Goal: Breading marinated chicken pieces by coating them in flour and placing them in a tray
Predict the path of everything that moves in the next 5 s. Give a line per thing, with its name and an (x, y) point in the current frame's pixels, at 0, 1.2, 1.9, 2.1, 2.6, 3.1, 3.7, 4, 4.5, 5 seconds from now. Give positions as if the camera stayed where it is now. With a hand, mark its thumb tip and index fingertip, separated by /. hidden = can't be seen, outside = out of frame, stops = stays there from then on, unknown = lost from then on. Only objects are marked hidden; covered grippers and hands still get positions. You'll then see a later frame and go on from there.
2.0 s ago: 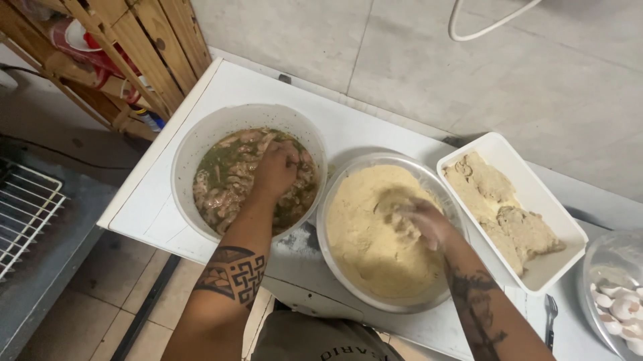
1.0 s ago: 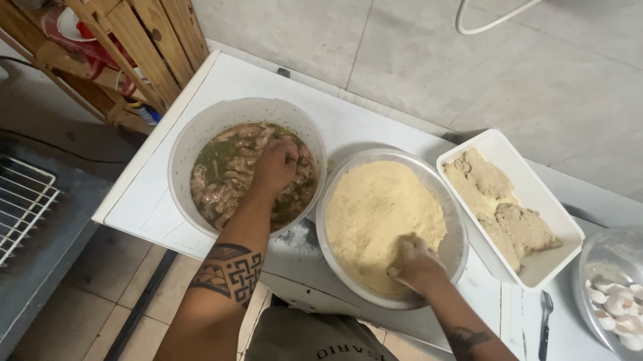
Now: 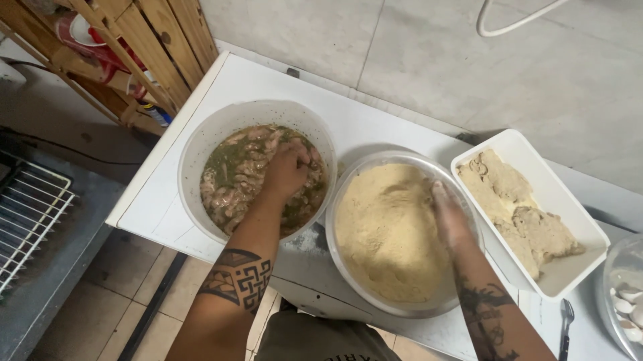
left hand: (304, 167)/(306, 164) (301, 187)/(301, 165) (260, 190)/(236, 184) (265, 194)/(238, 191) (267, 192)/(246, 191) (267, 196)/(246, 199) (271, 194)/(248, 198) (266, 196)/(250, 206) stops
right hand: (431, 185)/(429, 179) (380, 209)/(404, 176) (369, 209)/(381, 173) (372, 220)/(379, 182) (370, 217)/(375, 179) (374, 224)/(374, 184) (369, 208)/(370, 192) (360, 204)/(360, 191) (354, 184)/(362, 178) (376, 195)/(381, 180)

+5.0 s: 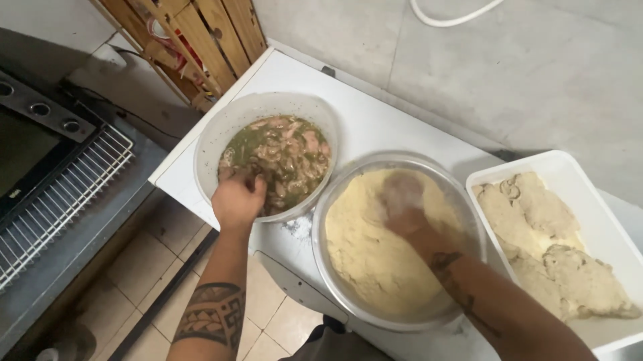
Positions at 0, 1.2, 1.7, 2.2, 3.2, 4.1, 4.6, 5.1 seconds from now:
flour-coated chicken piece: hidden (406, 220) (398, 228) (401, 228) (399, 212) (407, 233) hidden hidden
right hand: (378, 199)/(385, 184) (402, 216)/(403, 198) (418, 249)/(419, 229) (391, 266)/(395, 248) (401, 196)/(401, 191) (400, 239)/(401, 240) (409, 199)/(419, 188) (376, 201)/(397, 166)

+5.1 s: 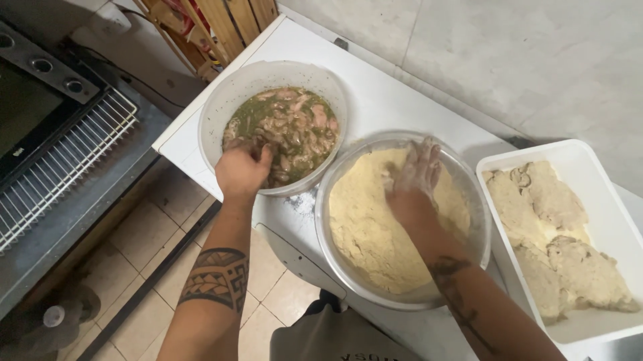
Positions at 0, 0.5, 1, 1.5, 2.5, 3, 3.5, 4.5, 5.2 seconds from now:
flour-coated chicken piece: hidden hidden hidden hidden hidden hidden hidden (426, 209) (440, 190)
right hand: (382, 182)/(407, 146) (363, 185)/(372, 154) (369, 188)/(380, 162) (403, 193)/(401, 184) (407, 137)/(393, 175) (390, 220)/(381, 201) (409, 190)/(409, 193) (404, 215)/(422, 212) (433, 202)/(440, 178)

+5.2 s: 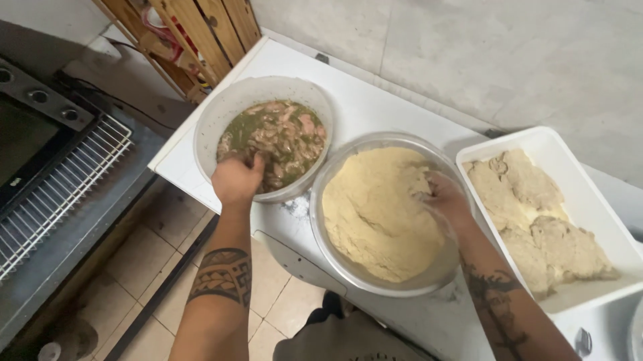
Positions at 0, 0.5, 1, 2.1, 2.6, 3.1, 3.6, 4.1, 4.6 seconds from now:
flour-coated chicken piece: (421, 185) (448, 198) (589, 251) (551, 248) stops
left hand: (259, 158)/(250, 169) (259, 157)/(249, 168) (255, 156)/(246, 167) (275, 170)/(259, 165) (275, 192)/(286, 180) (279, 186)/(294, 175) (274, 144)/(282, 137) (259, 143)/(270, 131) (278, 163)/(289, 139)
right hand: (414, 195)/(420, 173) (458, 194)/(456, 189) (607, 249)/(612, 239) (447, 242)/(451, 226) (441, 250)/(445, 240) (451, 247)/(452, 246) (448, 247)/(449, 250) (451, 248)/(451, 252) (454, 248)/(455, 253)

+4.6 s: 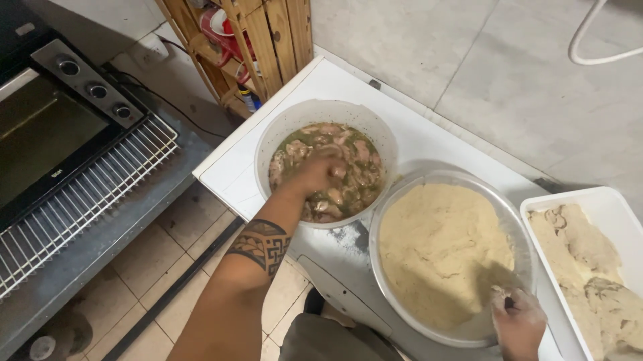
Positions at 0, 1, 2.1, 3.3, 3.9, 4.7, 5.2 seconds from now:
left hand: (335, 185)/(348, 162) (350, 171)/(351, 163) (343, 176)/(346, 167) (329, 194)/(350, 180) (344, 208)/(357, 197) (342, 147)/(348, 162) (310, 131)/(312, 133)
right hand: (500, 291)/(501, 297) (499, 294)/(500, 293) (496, 292)/(497, 297) (496, 296)/(497, 293) (496, 294)/(494, 294) (495, 293)/(495, 291) (493, 290)/(495, 284)

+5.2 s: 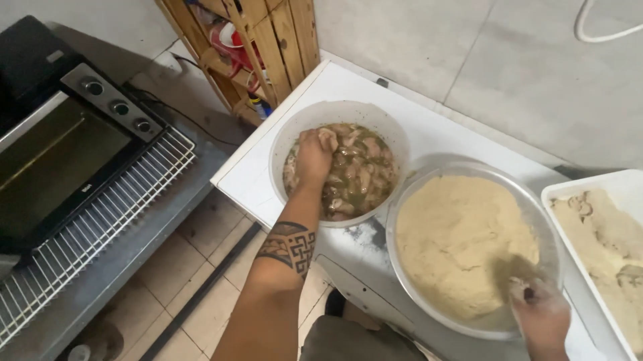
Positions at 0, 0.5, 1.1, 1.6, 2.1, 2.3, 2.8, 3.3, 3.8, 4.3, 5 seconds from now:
raw marinated chicken piece: hidden hidden hidden hidden hidden (343, 204) (352, 176) (337, 153) (343, 149) (350, 168) (470, 227)
left hand: (323, 133)/(325, 135) (359, 156)/(357, 163) (354, 168)/(349, 163) (346, 191)/(359, 181) (358, 203)/(360, 197) (364, 199)/(361, 188) (358, 159)/(362, 157) (332, 135)/(347, 136) (337, 130)/(351, 132) (349, 147)/(358, 151) (478, 205)/(481, 209)
right hand: (519, 283)/(521, 277) (520, 285)/(527, 302) (518, 286)/(518, 288) (518, 286)/(519, 289) (519, 286)/(518, 290) (519, 287)/(520, 290) (518, 284)/(518, 289) (515, 280)/(515, 280) (516, 282)/(519, 293) (515, 283)/(514, 279) (510, 279)/(518, 290)

